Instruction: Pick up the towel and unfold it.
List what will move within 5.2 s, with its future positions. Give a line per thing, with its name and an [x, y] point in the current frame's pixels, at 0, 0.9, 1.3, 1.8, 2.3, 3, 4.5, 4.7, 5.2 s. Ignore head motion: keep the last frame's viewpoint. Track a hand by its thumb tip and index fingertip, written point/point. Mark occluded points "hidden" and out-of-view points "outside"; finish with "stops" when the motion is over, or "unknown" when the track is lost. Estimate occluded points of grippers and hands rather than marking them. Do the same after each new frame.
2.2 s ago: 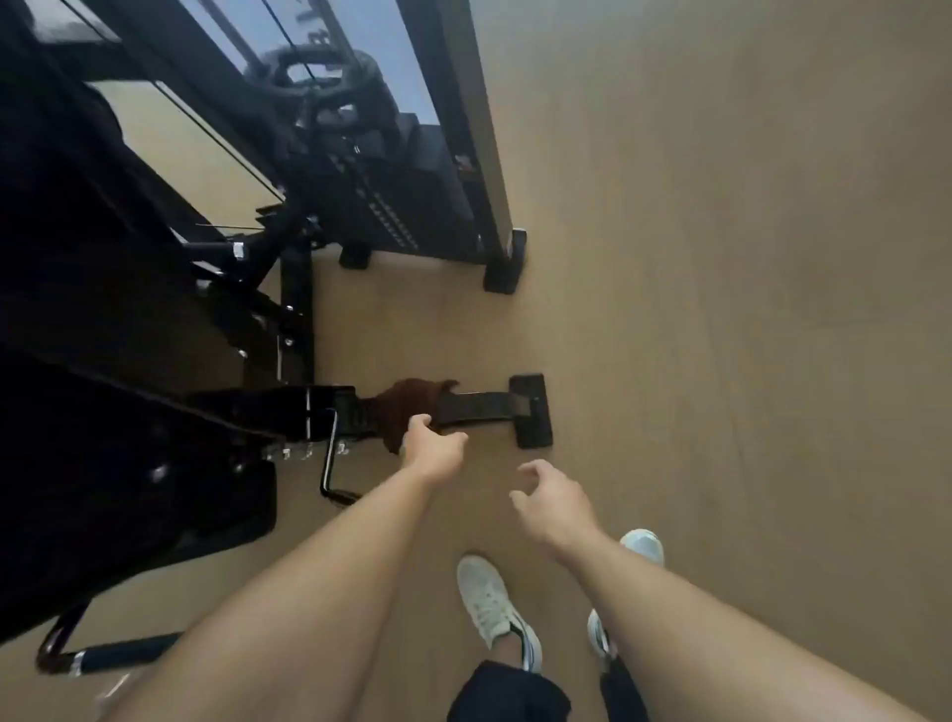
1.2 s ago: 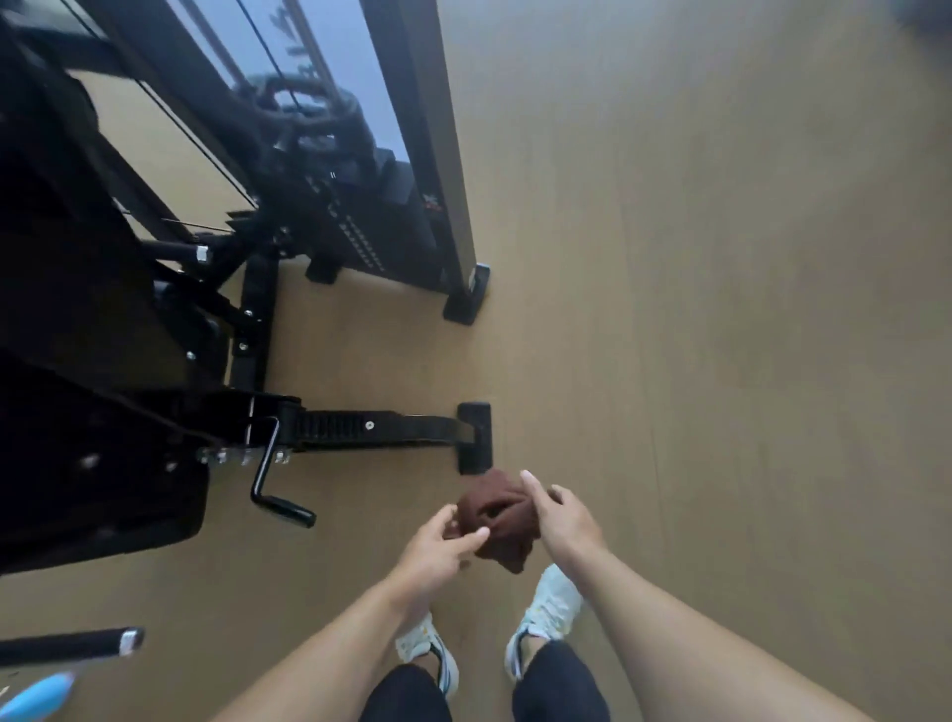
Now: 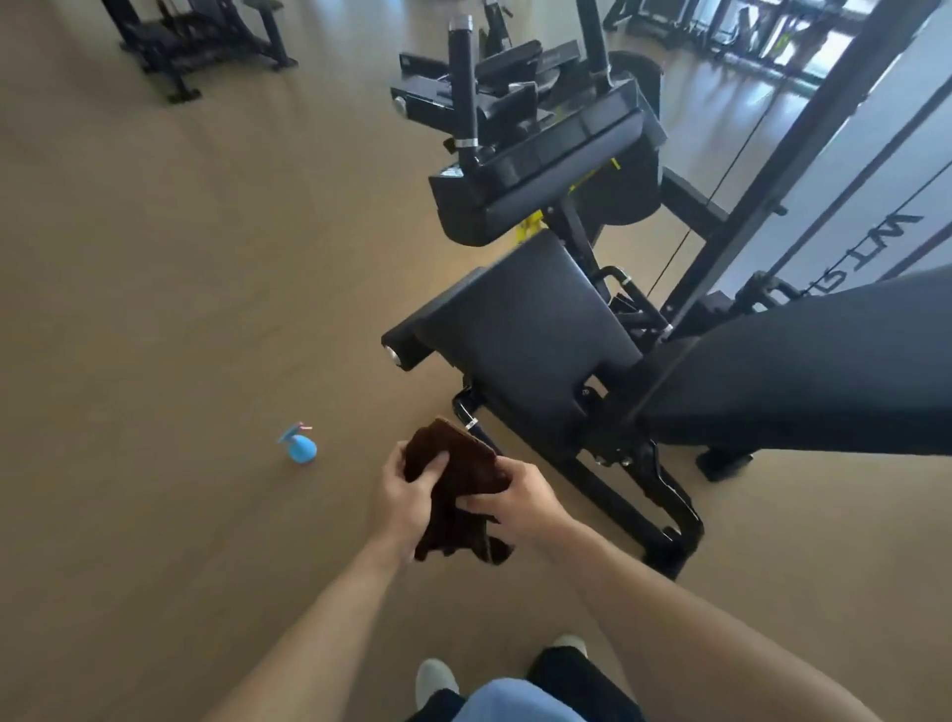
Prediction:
brown towel: [457, 488] [477, 316] [470, 315] [494, 309] [506, 302] [515, 305] [509, 280] [509, 292] [522, 283]
left hand: [443, 453]/[438, 456] [473, 317]/[466, 305] [456, 328]/[456, 303] [482, 283]/[493, 298] [510, 276]/[517, 281] [501, 275]/[515, 275] [435, 315]/[442, 323] [457, 301]/[448, 312] [446, 311]/[440, 313]
right hand: [458, 501]/[466, 471] [493, 318]/[500, 305] [493, 325]/[489, 315] [496, 302]/[500, 296] [527, 281]/[523, 271] [519, 273]/[520, 274] [558, 231]/[563, 228] [571, 242]/[577, 244] [572, 254]/[576, 260]

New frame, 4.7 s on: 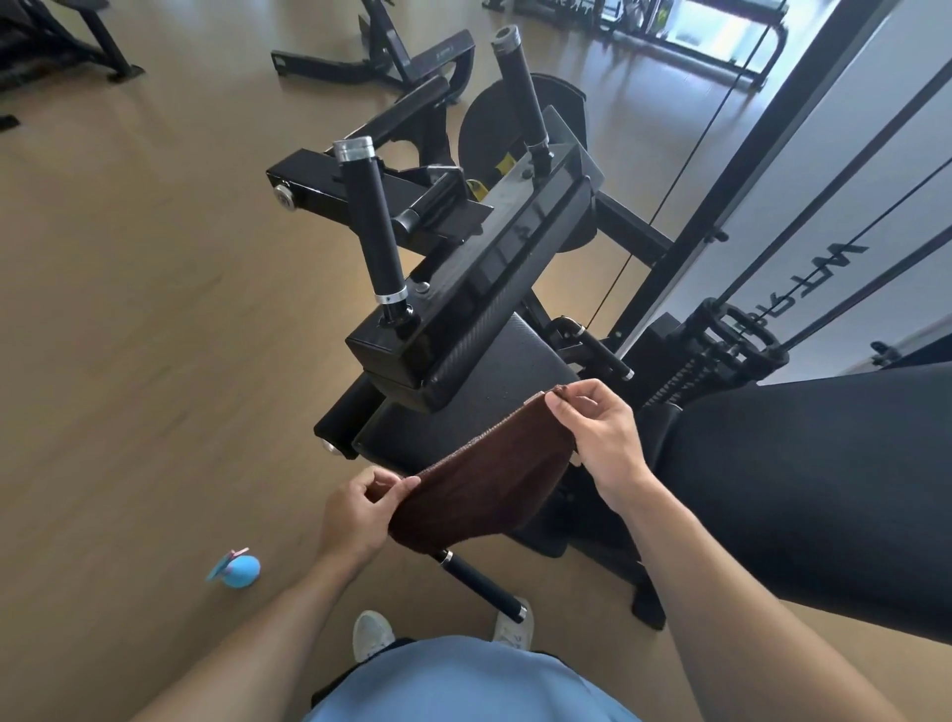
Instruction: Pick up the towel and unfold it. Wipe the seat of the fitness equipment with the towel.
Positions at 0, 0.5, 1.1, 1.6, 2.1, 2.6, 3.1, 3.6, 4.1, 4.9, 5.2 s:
brown towel: [483, 479] [496, 456] [474, 502] [465, 482] [458, 487] [491, 486] [481, 507] [450, 443] [466, 408] [524, 502] [483, 472]
left hand: [413, 477]/[403, 492] [400, 493]/[394, 498] [458, 450]/[460, 462] [455, 459]/[472, 462] [445, 465]/[467, 467] [499, 467]/[503, 481] [443, 461]/[446, 460] [416, 431]/[405, 400] [459, 397]/[464, 366] [524, 502]/[534, 471] [473, 474]/[477, 441]
right hand: [550, 398]/[557, 399] [549, 401]/[554, 404] [482, 445]/[491, 451] [457, 494]/[473, 480] [480, 475]/[473, 467] [539, 510]/[536, 463] [519, 548]/[524, 538] [458, 462]/[464, 431] [468, 431]/[472, 404] [517, 536]/[533, 513] [475, 502]/[481, 473]

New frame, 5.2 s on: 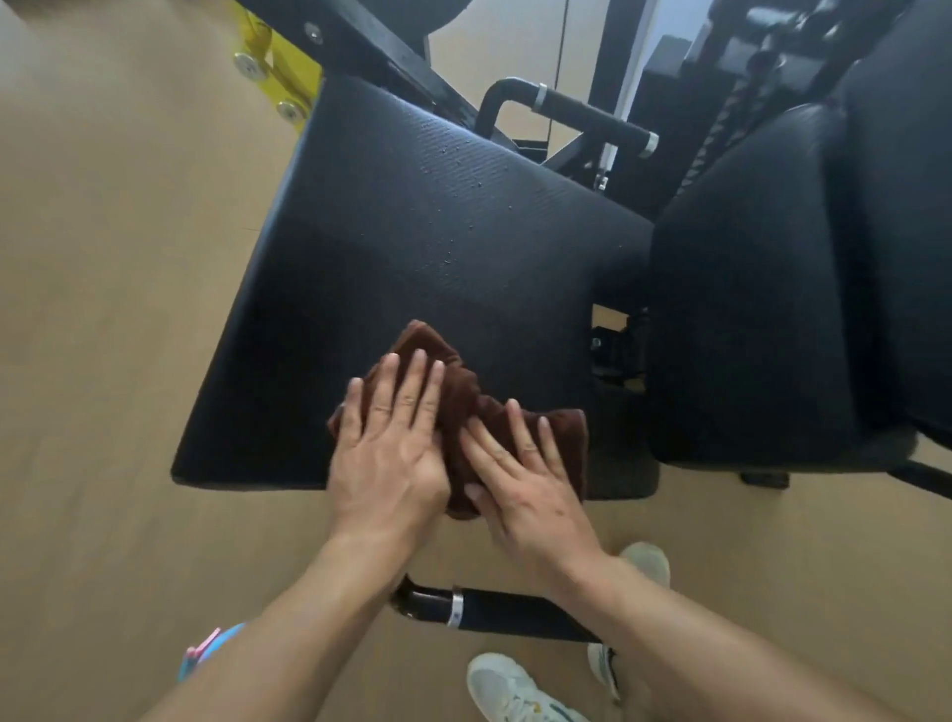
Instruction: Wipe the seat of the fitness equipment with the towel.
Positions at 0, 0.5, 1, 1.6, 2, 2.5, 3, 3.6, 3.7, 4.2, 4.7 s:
brown towel: [458, 417] [462, 397] [596, 401] [598, 420] [449, 458] [345, 433] [512, 409] [602, 425] [605, 449] [607, 634] [451, 389]
left hand: [438, 433]/[423, 364] [455, 395]/[437, 333] [621, 391]/[628, 342] [619, 442]/[632, 383] [435, 491]/[428, 430] [327, 441]/[316, 373] [533, 380]/[544, 324] [636, 441]/[636, 387] [634, 490]/[634, 429] [523, 562]/[568, 490] [397, 330]/[348, 326]
right hand: [468, 479]/[457, 419] [491, 442]/[482, 390] [620, 480]/[630, 431] [638, 510]/[622, 477] [471, 538]/[444, 497] [408, 534]/[379, 453] [555, 484]/[545, 463] [624, 513]/[623, 507] [629, 552]/[635, 552] [615, 557]/[605, 533] [511, 364]/[515, 362]

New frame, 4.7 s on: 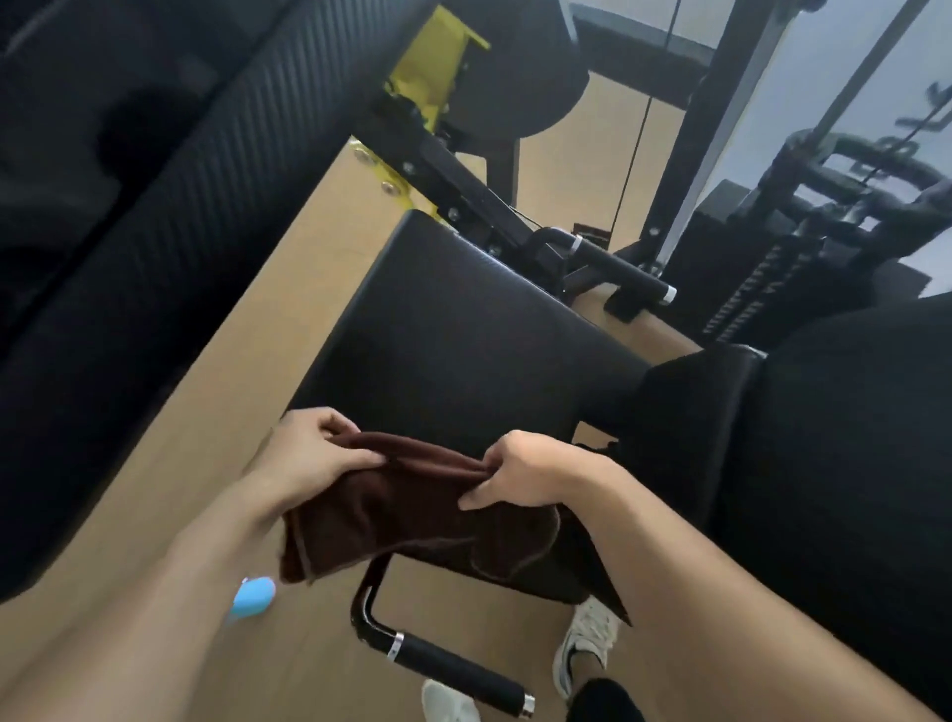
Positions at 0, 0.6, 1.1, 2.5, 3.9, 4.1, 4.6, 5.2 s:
brown towel: [416, 506] [396, 352] [408, 328] [471, 345] [534, 297] [558, 319] [597, 353] [615, 354]
left hand: [391, 458]/[363, 443] [382, 336]/[347, 303] [392, 308]/[367, 276] [490, 340]/[490, 310] [569, 296]/[563, 294] [596, 324]/[597, 312] [646, 361]/[664, 345] [659, 345]/[632, 350]
right hand: [459, 502]/[474, 490] [407, 401]/[394, 360] [410, 376]/[411, 332] [487, 394]/[490, 354] [569, 346]/[571, 312] [569, 384]/[585, 348] [579, 394]/[621, 374] [596, 382]/[636, 367]

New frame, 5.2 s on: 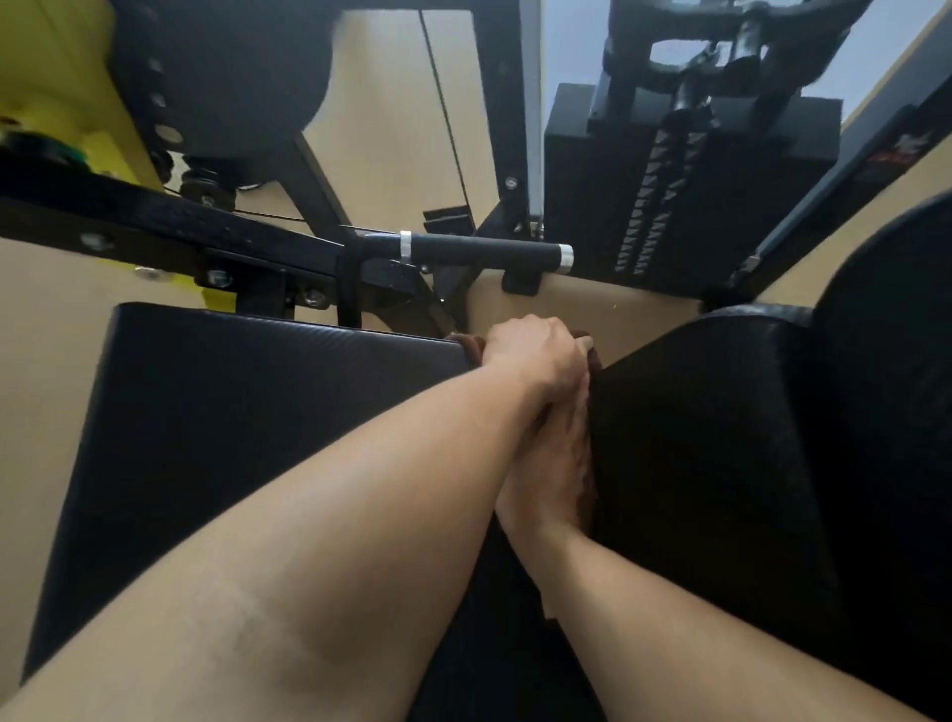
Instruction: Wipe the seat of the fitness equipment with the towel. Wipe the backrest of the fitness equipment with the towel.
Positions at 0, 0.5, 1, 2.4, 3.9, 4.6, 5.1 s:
brown towel: [535, 372] [450, 342] [139, 366] [445, 348] outside hidden hidden
left hand: [585, 333]/[555, 354] [451, 310]/[432, 318] [57, 374]/[49, 373] [554, 356]/[541, 331] outside unknown
right hand: [528, 426]/[570, 377] [421, 403]/[437, 333] [209, 451]/[97, 381] [519, 414]/[558, 348] outside unknown

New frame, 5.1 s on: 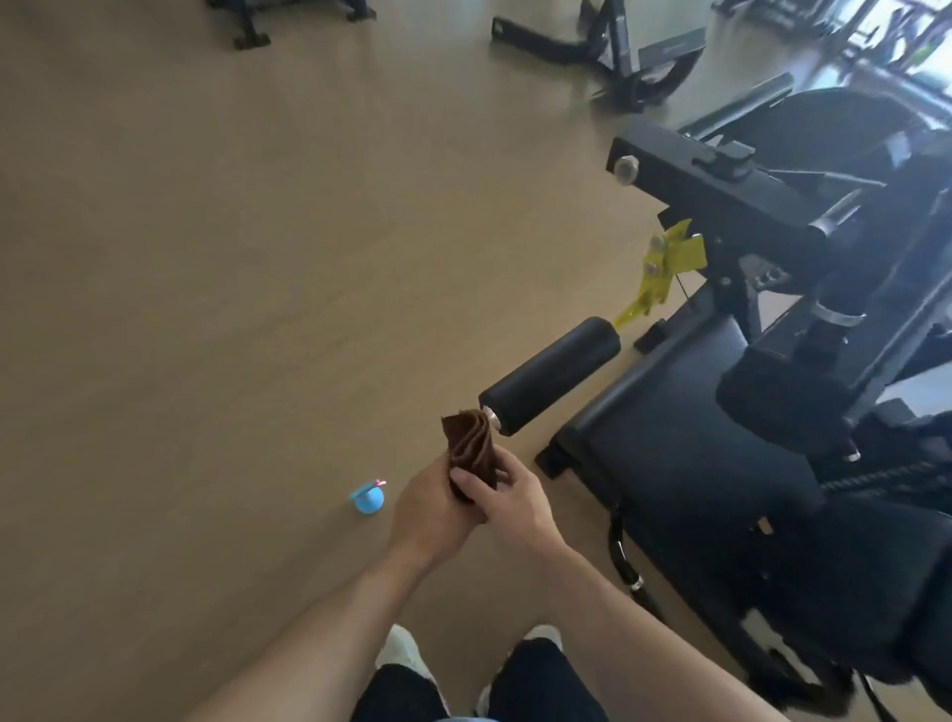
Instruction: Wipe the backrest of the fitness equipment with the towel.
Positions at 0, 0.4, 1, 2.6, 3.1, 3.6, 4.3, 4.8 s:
brown towel: [470, 447] [478, 399] [559, 353] [656, 351] [614, 395] [672, 344] [676, 340] [688, 318]
left hand: [491, 485]/[494, 463] [473, 389]/[477, 396] [562, 338]/[539, 333] [622, 367]/[632, 366] unknown
right hand: [452, 472]/[466, 447] [497, 392]/[478, 392] [580, 366]/[571, 356] [634, 358]/[647, 343] [579, 408]/[611, 387] [655, 346]/[662, 333] [650, 350]/[659, 335] [684, 327]/[702, 305]

